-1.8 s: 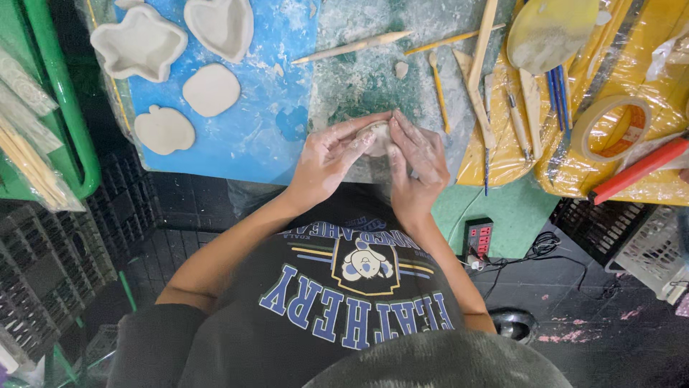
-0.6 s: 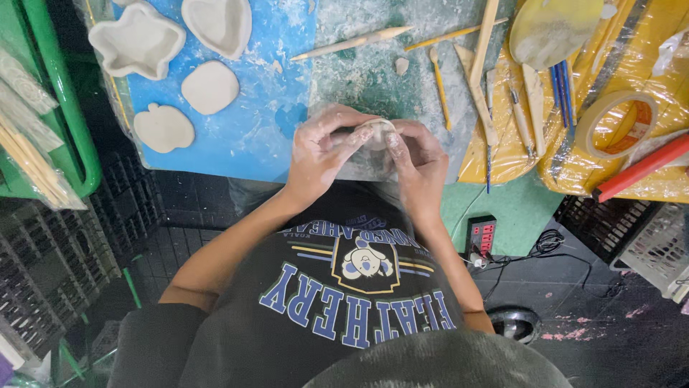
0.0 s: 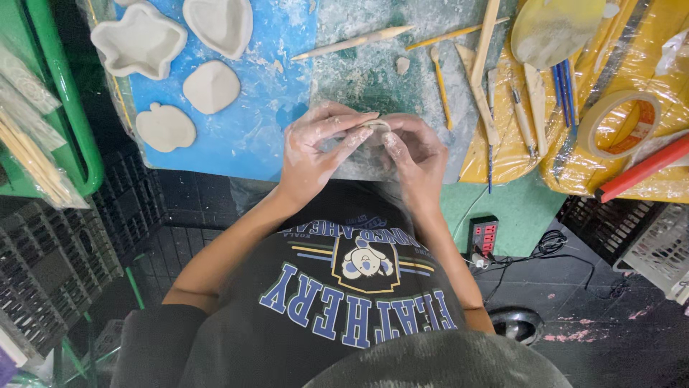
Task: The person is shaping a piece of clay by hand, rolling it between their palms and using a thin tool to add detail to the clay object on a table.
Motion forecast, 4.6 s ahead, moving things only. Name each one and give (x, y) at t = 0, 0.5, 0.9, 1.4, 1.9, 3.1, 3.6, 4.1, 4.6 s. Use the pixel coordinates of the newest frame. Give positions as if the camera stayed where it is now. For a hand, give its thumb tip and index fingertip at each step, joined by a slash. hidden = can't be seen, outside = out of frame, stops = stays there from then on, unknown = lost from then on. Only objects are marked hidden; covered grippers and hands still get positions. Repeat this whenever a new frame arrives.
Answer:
flat round clay piece: (376, 128) (377, 127) (373, 131) (378, 139) (371, 139) (374, 134) (379, 114) stops
left hand: (363, 136)/(368, 115) (367, 135)/(374, 114) (363, 137)/(370, 121) (358, 140)/(376, 126) (354, 136)/(367, 129) (355, 140)/(362, 125) (364, 125)/(370, 103) (362, 120)/(373, 102) (359, 114)/(370, 97)
right hand: (387, 136)/(387, 128) (388, 132)/(385, 123) (396, 131)/(392, 124) (400, 134)/(395, 125) (392, 137)/(392, 128) (392, 137)/(395, 127) (399, 121)/(398, 112) (401, 116)/(396, 109) (397, 119)/(392, 112)

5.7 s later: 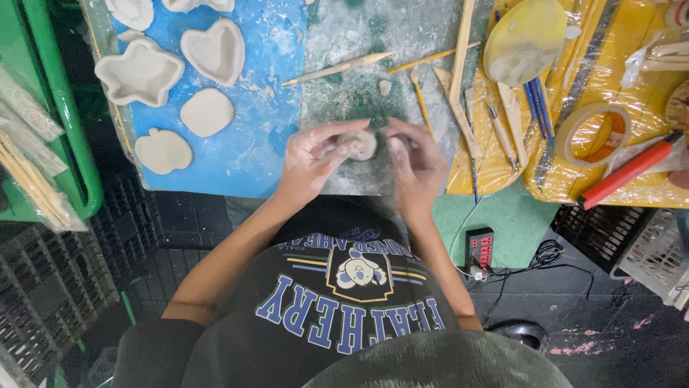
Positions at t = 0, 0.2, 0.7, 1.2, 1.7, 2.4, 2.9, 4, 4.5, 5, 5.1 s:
flat round clay piece: (360, 144) (352, 143) (349, 147) (356, 158) (359, 159) (360, 156) (357, 156) (360, 153) stops
yellow spoon-tipped sculpting tool: (421, 102) (421, 102) (422, 128) (424, 151) (422, 139) (412, 151) (422, 155) (416, 150) (435, 146) (421, 153) (421, 154)
left hand: (353, 149)/(360, 120) (341, 146)/(349, 131) (351, 160)/(355, 129) (355, 169)/(362, 155) (362, 168)/(368, 154) (365, 166)/(370, 150) (362, 164)/(368, 149) (363, 162)/(367, 144) stops
right hand: (390, 141)/(392, 123) (421, 141)/(435, 124) (426, 139)/(433, 133) (429, 154)/(418, 145) (417, 138)/(413, 109) (423, 141)/(420, 139) (432, 152)/(419, 151) (423, 146)/(418, 136) (421, 148)/(417, 144) (408, 149)/(414, 144) (406, 150)/(415, 146)

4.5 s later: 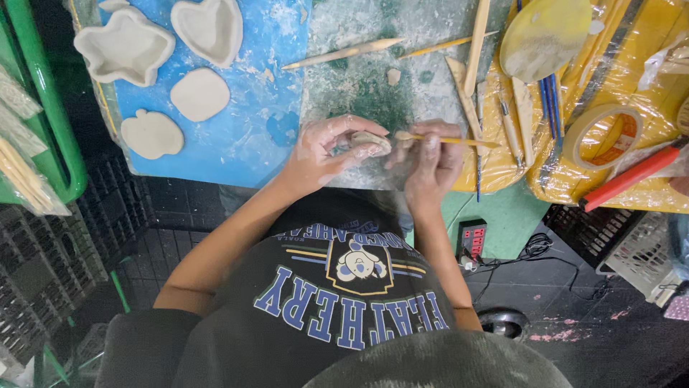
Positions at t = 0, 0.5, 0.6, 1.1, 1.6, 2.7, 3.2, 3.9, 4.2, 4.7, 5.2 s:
flat round clay piece: (369, 142) (366, 140) (366, 139) (367, 137) (364, 138) (359, 137) (356, 137) (358, 141) (359, 140) (359, 140) (361, 146)
yellow spoon-tipped sculpting tool: (447, 140) (432, 146) (432, 148) (394, 179) (422, 172) (394, 181) (418, 185) (406, 175) (396, 184) (390, 189) (408, 182)
left hand: (372, 152)/(379, 132) (371, 150)/(377, 133) (370, 149)/(377, 132) (365, 147)/(374, 130) (364, 150)/(370, 131) (360, 147)/(366, 132) (359, 151)/(360, 130) (361, 155)/(367, 134) (361, 152)/(366, 132) (359, 151)/(363, 134) (364, 159)/(354, 136)
right hand: (431, 141)/(426, 136) (418, 141)/(423, 136) (416, 142)/(424, 139) (377, 162)/(391, 164) (413, 168)/(423, 164) (380, 163)/(391, 162) (406, 170)/(419, 164) (389, 160)/(401, 159) (379, 164)/(393, 163) (372, 175)/(385, 171) (389, 165)/(410, 164)

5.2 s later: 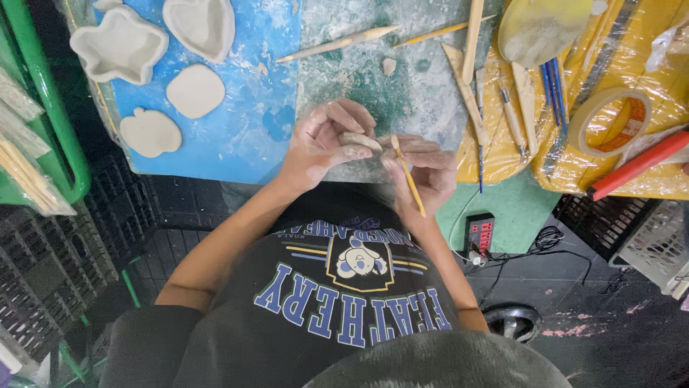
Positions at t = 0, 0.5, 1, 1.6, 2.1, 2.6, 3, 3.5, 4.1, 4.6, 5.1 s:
flat round clay piece: (361, 141) (373, 147) (374, 149) (373, 149) (372, 146) (372, 144) (372, 143) stops
yellow spoon-tipped sculpting tool: (409, 177) (426, 168) (428, 180) (416, 184) (411, 182) (422, 169) (416, 175) (408, 173) (420, 176) (401, 177) (395, 176)
left hand: (364, 154)/(354, 131) (373, 159)/(382, 141) (377, 161)/(377, 144) (375, 160)/(376, 144) (371, 155)/(374, 142) (368, 154)/(362, 140) (370, 154)/(370, 133) (366, 151)/(370, 137) (370, 150)/(381, 127) (371, 151)/(383, 130) (369, 153)/(378, 133)
right hand: (389, 159)/(411, 158) (404, 158)/(423, 158) (411, 163)/(415, 157) (401, 167)/(411, 166) (399, 169)/(409, 167) (412, 164)/(426, 161) (403, 164)/(419, 163) (398, 165)/(413, 165) (409, 171)/(425, 170) (387, 172)/(406, 172) (383, 169)/(401, 171)

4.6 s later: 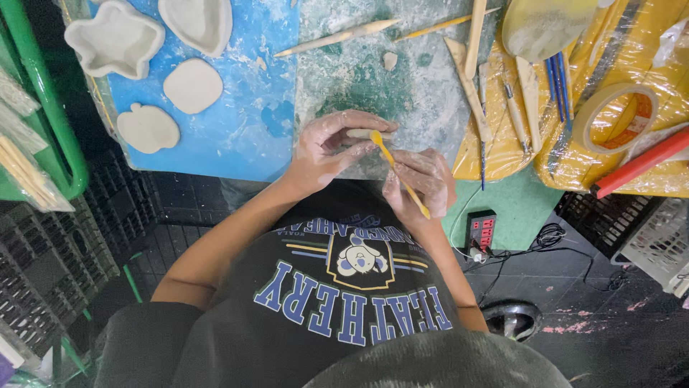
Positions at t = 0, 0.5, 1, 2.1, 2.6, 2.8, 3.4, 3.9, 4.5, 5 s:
yellow spoon-tipped sculpting tool: (401, 175) (395, 173) (399, 176) (397, 173) (410, 178) (408, 166) (393, 163) stops
left hand: (370, 148)/(382, 126) (368, 150)/(378, 130) (368, 148)/(376, 130) (373, 151)/(381, 131) (371, 143)/(375, 112) (373, 145)/(375, 114) (376, 145)/(386, 117) (369, 137)/(386, 112) (354, 134)/(384, 111) (361, 126)/(387, 114)
right hand: (386, 169)/(406, 169) (382, 167)/(401, 168) (390, 171)/(404, 173) (386, 166)/(401, 170) (401, 176)/(412, 172) (404, 164)/(412, 165) (385, 162)/(395, 162) (382, 159)/(396, 164) (386, 167)/(396, 170) (380, 166)/(393, 168)

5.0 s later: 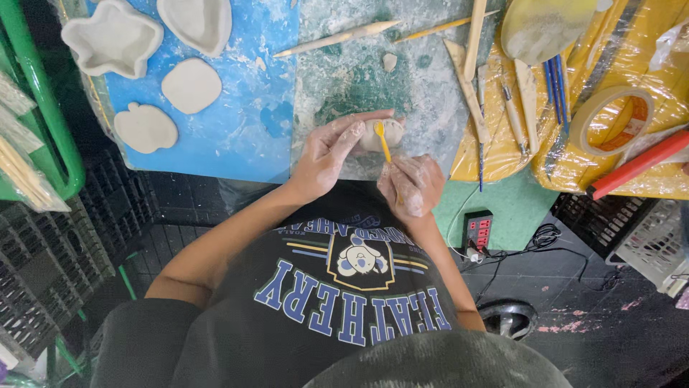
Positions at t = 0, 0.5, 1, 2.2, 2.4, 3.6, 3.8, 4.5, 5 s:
flat round clay piece: (380, 134) (379, 127) (382, 130) (375, 128) (372, 129) (350, 103) (349, 101) stops
yellow spoon-tipped sculpting tool: (390, 163) (424, 160) (421, 153) (454, 160) (443, 158) (388, 117) stops
small clay lump: (390, 61) (390, 61) (390, 61) (390, 61) (390, 61) (394, 62) (392, 59) (400, 66) (409, 57)
left hand: (362, 126)/(388, 115) (360, 117)/(387, 106) (364, 122)/(389, 111) (381, 148)/(388, 112) (381, 142)/(388, 114) (314, 101)/(353, 78) (314, 98)/(354, 76) (317, 99)/(353, 76) (319, 100)/(358, 78)
right hand: (380, 167)/(393, 169) (419, 161)/(437, 161) (419, 154)/(434, 155) (454, 160)/(475, 161) (444, 157)/(463, 156) (401, 78)/(398, 59) (408, 77)/(399, 60) (413, 76)/(416, 69) (372, 110)/(376, 111)

